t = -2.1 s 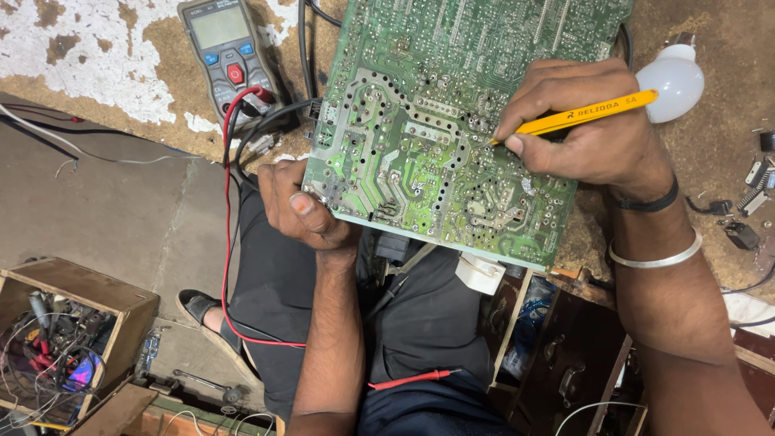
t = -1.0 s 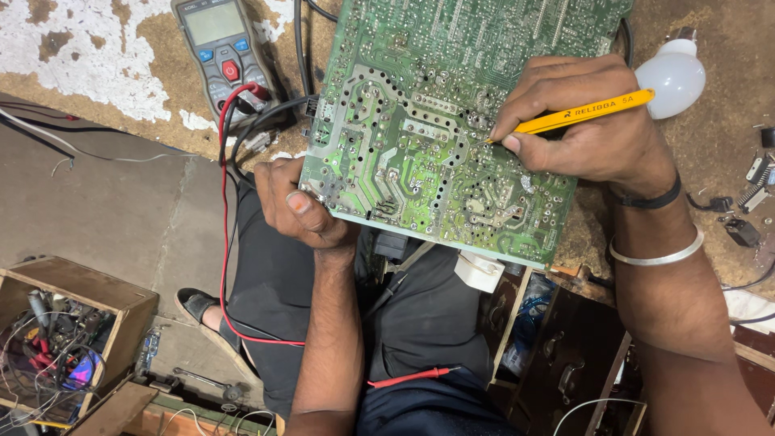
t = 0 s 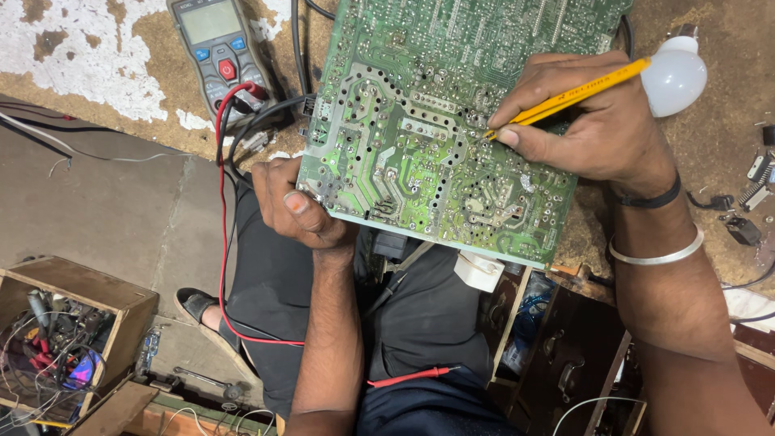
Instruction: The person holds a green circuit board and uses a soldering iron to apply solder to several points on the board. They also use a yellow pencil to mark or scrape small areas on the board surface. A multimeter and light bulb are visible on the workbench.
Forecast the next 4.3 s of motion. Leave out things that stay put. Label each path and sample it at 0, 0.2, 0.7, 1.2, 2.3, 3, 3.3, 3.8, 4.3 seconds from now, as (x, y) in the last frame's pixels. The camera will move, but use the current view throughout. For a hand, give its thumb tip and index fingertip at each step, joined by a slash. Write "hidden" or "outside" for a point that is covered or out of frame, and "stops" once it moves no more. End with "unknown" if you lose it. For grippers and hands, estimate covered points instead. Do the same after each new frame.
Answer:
right hand: (503, 137)/(500, 119) (500, 136)/(501, 122) (500, 135)/(499, 117) (520, 114)/(511, 121) (515, 114)/(507, 123) (516, 115)/(506, 124) (518, 118)/(509, 125) (516, 121)/(504, 128) (518, 114)/(506, 123)

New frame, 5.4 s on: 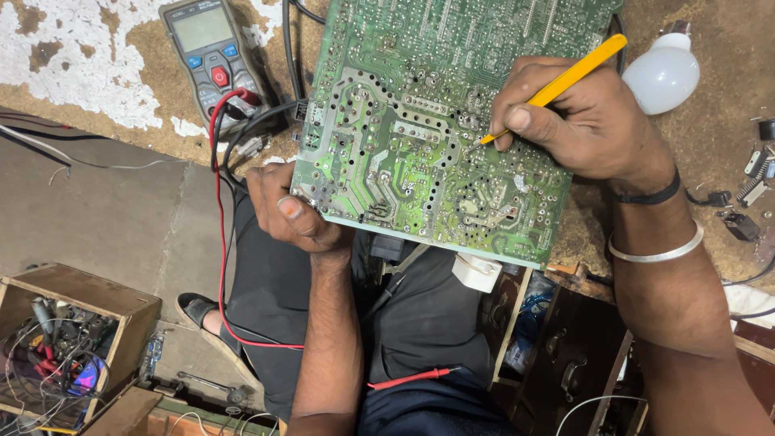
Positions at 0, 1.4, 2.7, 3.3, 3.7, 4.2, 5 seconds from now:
yellow tweezers: (556, 90) (557, 92) (567, 86) (587, 87) (567, 101) (566, 98) (566, 86)
right hand: (508, 119)/(498, 128) (507, 122)/(496, 133) (518, 115)/(505, 115) (542, 119)/(530, 130) (527, 137)/(521, 125) (522, 129)/(519, 120) (516, 110)/(520, 104)

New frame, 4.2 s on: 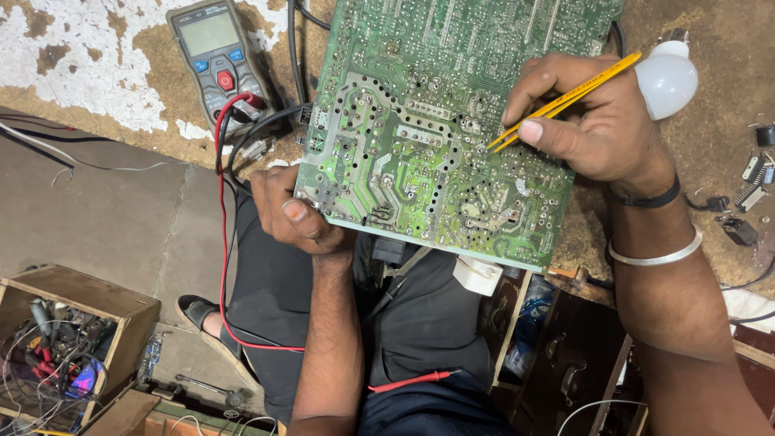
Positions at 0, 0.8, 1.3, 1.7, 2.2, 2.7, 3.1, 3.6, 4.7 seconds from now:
yellow tweezers: (566, 102) (567, 89) (566, 94) (560, 128) (566, 73) (582, 89) (574, 96) (569, 94) (590, 75)
right hand: (523, 132)/(520, 123) (517, 113)/(521, 107) (514, 118)/(515, 101) (492, 140)/(502, 122) (508, 115)/(516, 97) (521, 116)/(535, 95) (514, 121)/(526, 107) (510, 121)/(520, 104) (543, 102)/(535, 104)

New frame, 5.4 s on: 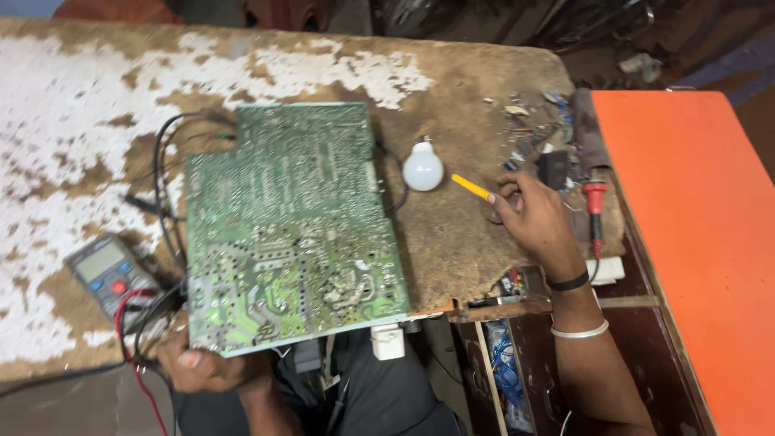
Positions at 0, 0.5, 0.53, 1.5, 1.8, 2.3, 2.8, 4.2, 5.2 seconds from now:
green circuit board: (291, 228) (284, 229) (283, 228) (278, 223) (275, 221) (277, 220) (278, 219) (294, 219) (298, 208)
red-handled soldering iron: (595, 199) (598, 202) (598, 202) (647, 266) (669, 267) (651, 285) (639, 275) (553, 189) (389, 173)
left hand: (187, 354)/(201, 319) (176, 363)/(189, 327) (175, 362)/(188, 327) (170, 366)/(187, 334) (166, 367)/(180, 331) (166, 367)/(184, 332) (163, 366)/(182, 329) (190, 349)/(209, 313) (197, 335)/(217, 308)
right hand: (495, 197)/(507, 181) (582, 231)/(608, 232) (583, 229)/(608, 229) (672, 298)/(659, 270) (654, 279)/(667, 277) (651, 292)/(659, 297) (647, 288)/(646, 287) (540, 210)/(540, 205) (414, 164)/(411, 164)

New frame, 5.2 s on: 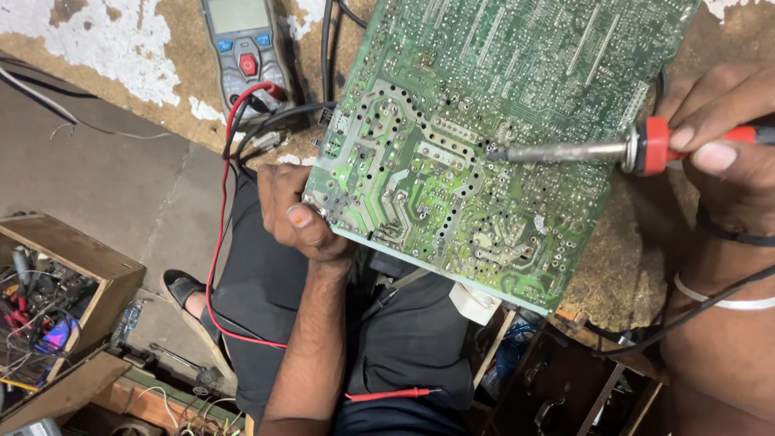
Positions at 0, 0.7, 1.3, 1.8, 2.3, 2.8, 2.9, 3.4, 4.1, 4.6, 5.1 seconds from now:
red-handled soldering iron: (654, 147) (665, 147) (666, 148) (658, 147) (661, 146) (663, 142) (662, 149) (637, 175) (646, 164) (657, 162) (650, 164)
right hand: (703, 156)/(689, 149) (720, 152)/(696, 147) (717, 147)/(687, 140) (714, 145)/(695, 148) (718, 150)/(700, 153) (721, 145)/(703, 148) (720, 150)/(703, 150) (690, 186)/(686, 157) (692, 175)/(681, 154) (707, 167)/(689, 151) (706, 173)/(688, 155)

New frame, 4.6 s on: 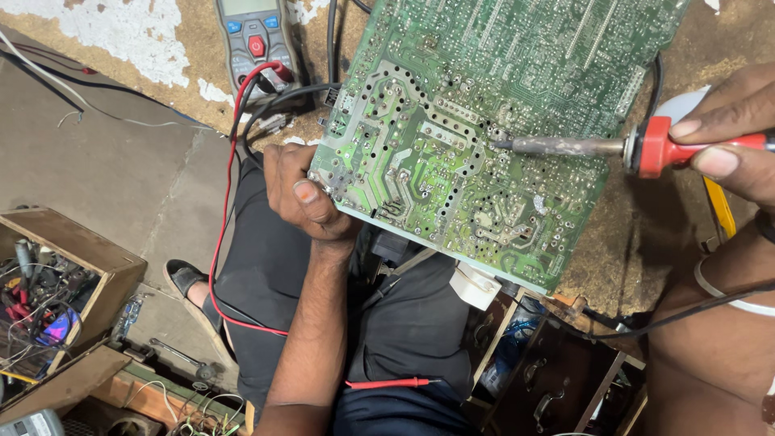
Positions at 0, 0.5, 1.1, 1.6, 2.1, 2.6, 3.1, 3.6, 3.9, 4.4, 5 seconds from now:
red-handled soldering iron: (654, 148) (648, 149) (651, 148) (649, 148) (655, 150) (653, 154) (639, 146) stops
right hand: (702, 151)/(685, 136) (702, 156)/(684, 139) (697, 152)/(684, 137) (697, 154)/(683, 138) (704, 155)/(690, 142) (705, 161)/(685, 143) (679, 159)/(675, 134) stops

